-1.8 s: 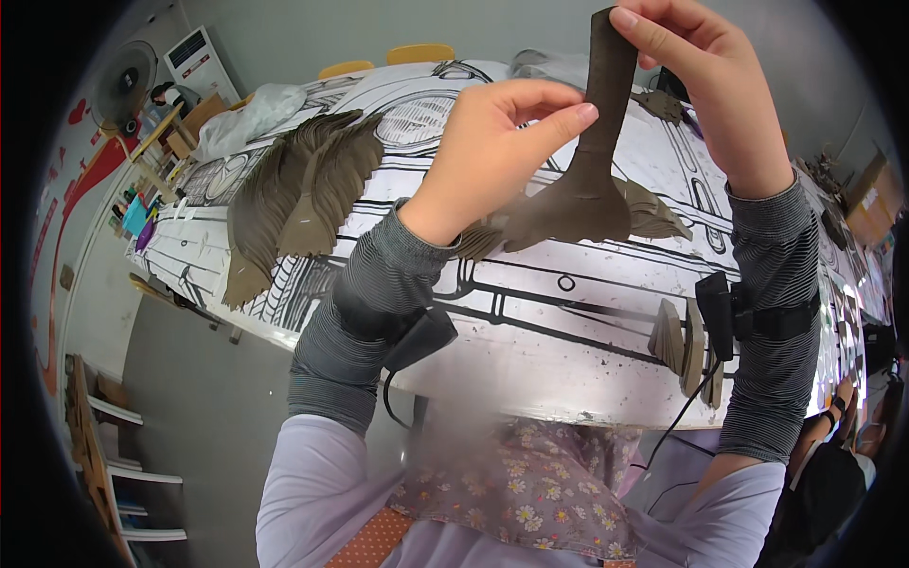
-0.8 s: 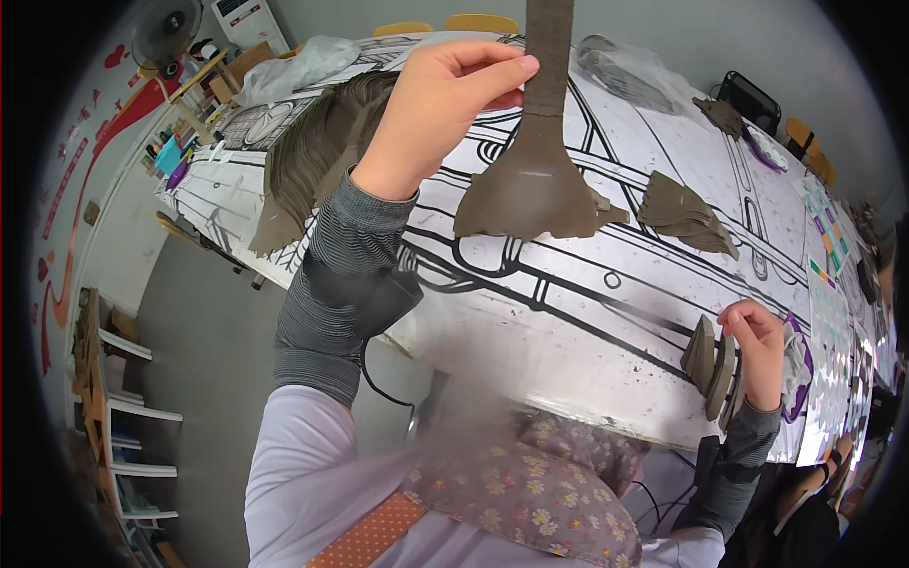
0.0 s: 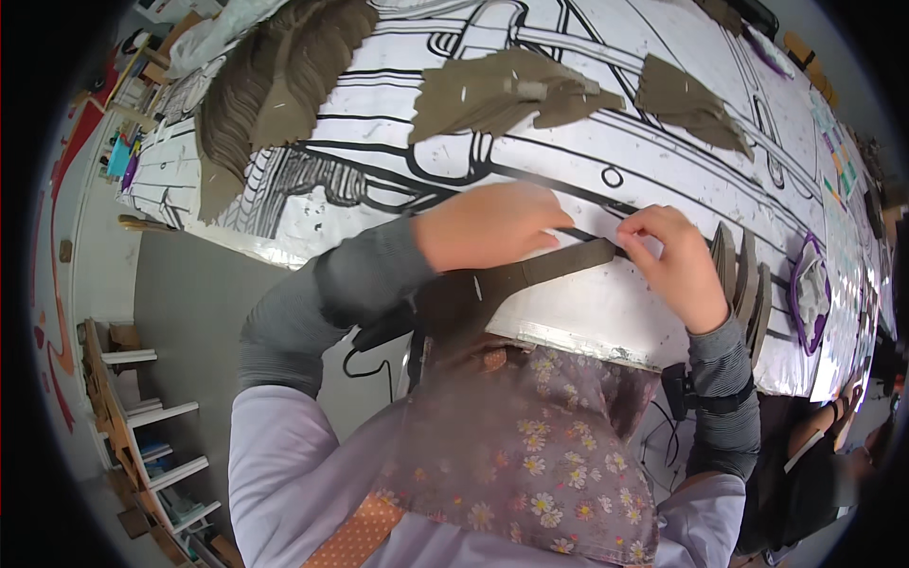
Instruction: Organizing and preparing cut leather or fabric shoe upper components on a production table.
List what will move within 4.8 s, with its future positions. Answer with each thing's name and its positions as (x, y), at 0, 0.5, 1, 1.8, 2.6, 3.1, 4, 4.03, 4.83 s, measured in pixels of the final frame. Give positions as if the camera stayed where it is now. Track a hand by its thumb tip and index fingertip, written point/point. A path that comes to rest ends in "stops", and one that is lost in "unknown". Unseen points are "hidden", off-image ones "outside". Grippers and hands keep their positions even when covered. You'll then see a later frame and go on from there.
olive flared leather piece with long strap: (490, 284) (524, 287) (536, 293) (543, 286) (524, 284) (553, 182) (630, 77) (621, 79) (240, 128)
left hand: (551, 254)/(556, 239) (496, 301)/(513, 286) (493, 298)/(516, 279) (493, 302)/(526, 274) (483, 303)/(534, 284) (503, 241)/(489, 227) (611, 71)/(601, 62) (604, 69)/(592, 64) (208, 72)/(235, 45)
right hand: (628, 238)/(630, 230) (545, 280)/(540, 256) (547, 282)/(550, 271) (554, 271)/(572, 252) (576, 269)/(591, 248) (644, 60)/(631, 44) unknown

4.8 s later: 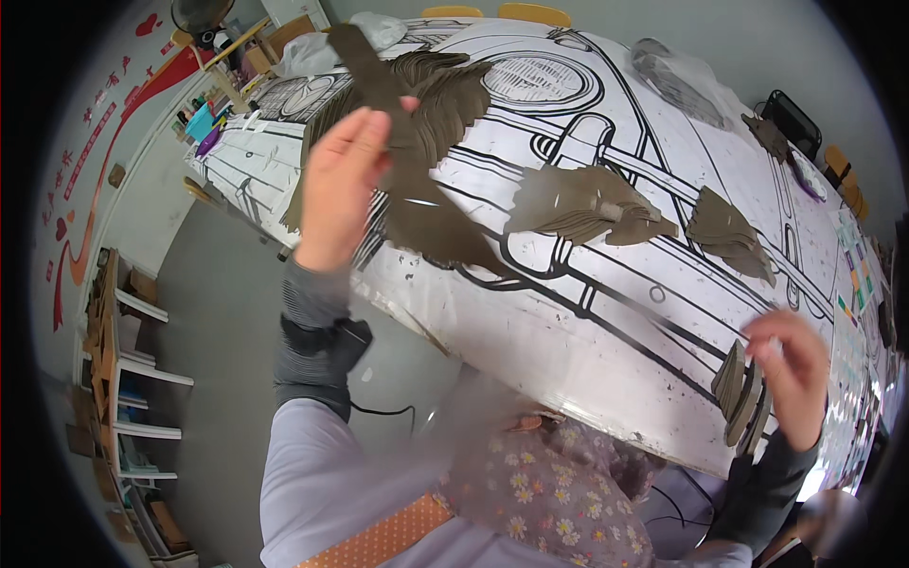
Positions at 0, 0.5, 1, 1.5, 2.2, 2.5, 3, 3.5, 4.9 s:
olive flared leather piece with long strap: (408, 177) (392, 130) (392, 147) stops
olive flared scalloped leather piece: hidden hidden (548, 198) (549, 208) (552, 366) stops
narrow olive leather strip: hidden hidden hidden hidden hidden hidden (735, 391) (731, 397) (631, 390)
left hand: (386, 112)/(410, 99) (395, 114)/(392, 110) (470, 120)/(461, 94) (557, 220)/(556, 189) (596, 364)/(613, 355) (576, 383)/(602, 369) (578, 380)/(599, 367) (582, 380)/(599, 367) (587, 376)/(604, 376)
right hand: (755, 352)/(751, 338) (717, 424)/(717, 420) (713, 431)/(713, 426) (704, 430)/(704, 425) (736, 388)/(743, 387) (733, 388)/(745, 384) (732, 388)/(743, 390) (721, 412)/(730, 410) (630, 406)/(638, 390)

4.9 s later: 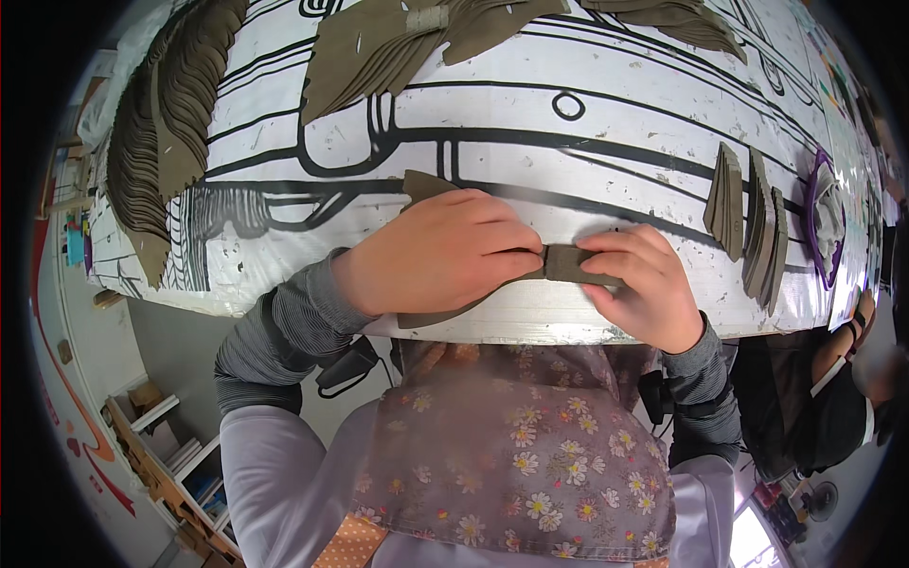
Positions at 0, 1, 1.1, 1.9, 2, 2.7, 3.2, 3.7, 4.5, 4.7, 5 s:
olive flared scalloped leather piece: (454, 258) (455, 259) (456, 259) (456, 258) (456, 258) (454, 258) (453, 258) (452, 257) (456, 251) (465, 252) (511, 263)
narrow olive leather strip: (582, 264) (579, 264) (580, 264) (579, 265) (579, 264) (582, 263) (584, 264) (583, 264) (588, 261) (594, 264) (644, 217)
right hand: (591, 285)/(593, 266) (589, 285)/(590, 268) (589, 285)/(590, 268) (588, 285)/(589, 269) (588, 284)/(588, 269) (588, 285)/(586, 270) (588, 284)/(587, 270) (589, 284)/(588, 270) (589, 286)/(589, 276) (594, 284)/(594, 260) (649, 232)/(658, 195)

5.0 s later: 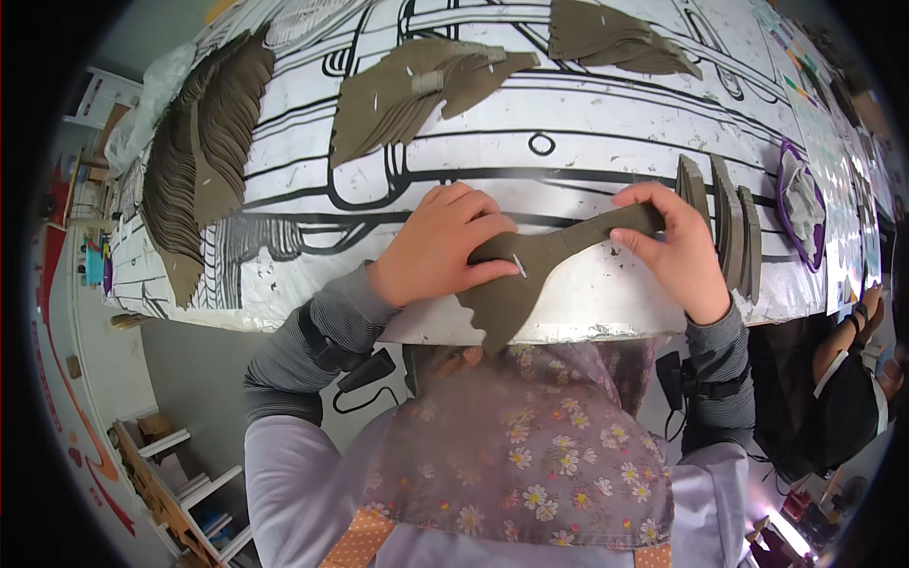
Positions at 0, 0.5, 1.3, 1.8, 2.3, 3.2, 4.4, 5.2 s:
olive flared scalloped leather piece: (507, 281) (578, 181) (680, 102) (676, 125) (675, 137) (696, 90) (645, 28) outside
narrow olive leather strip: (611, 226) (611, 56) hidden hidden hidden hidden hidden hidden
left hand: (507, 270)/(509, 232) (489, 217)/(480, 202) outside outside outside unknown
right hand: (616, 238)/(620, 204) outside unknown

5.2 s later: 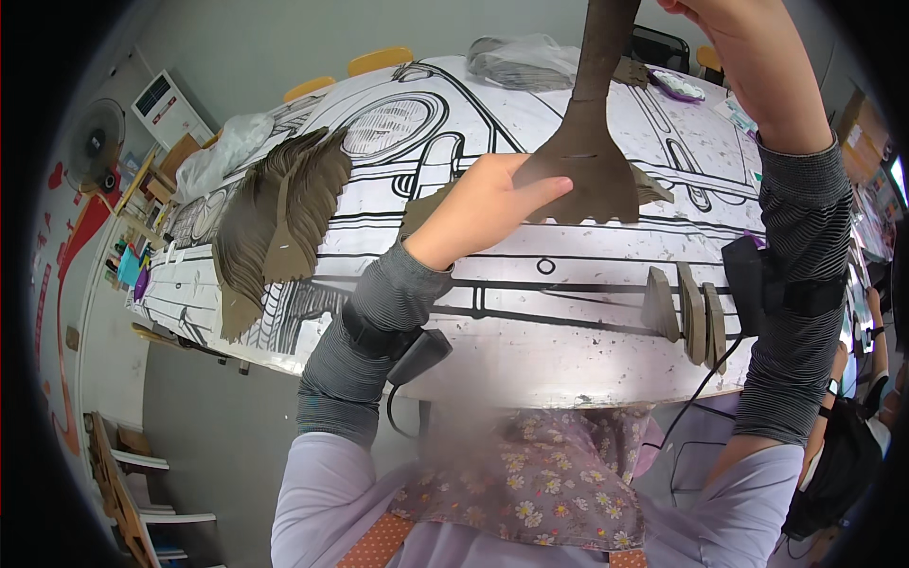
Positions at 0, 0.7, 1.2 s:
olive flared scalloped leather piece: (582, 173) (543, 204) (483, 218)
narrow olive leather strip: (602, 43) (539, 61) (471, 77)
left hand: (565, 186)/(562, 192) (546, 170)/(553, 165) (470, 138)/(504, 157)
right hand: outside outside outside/(457, 1)

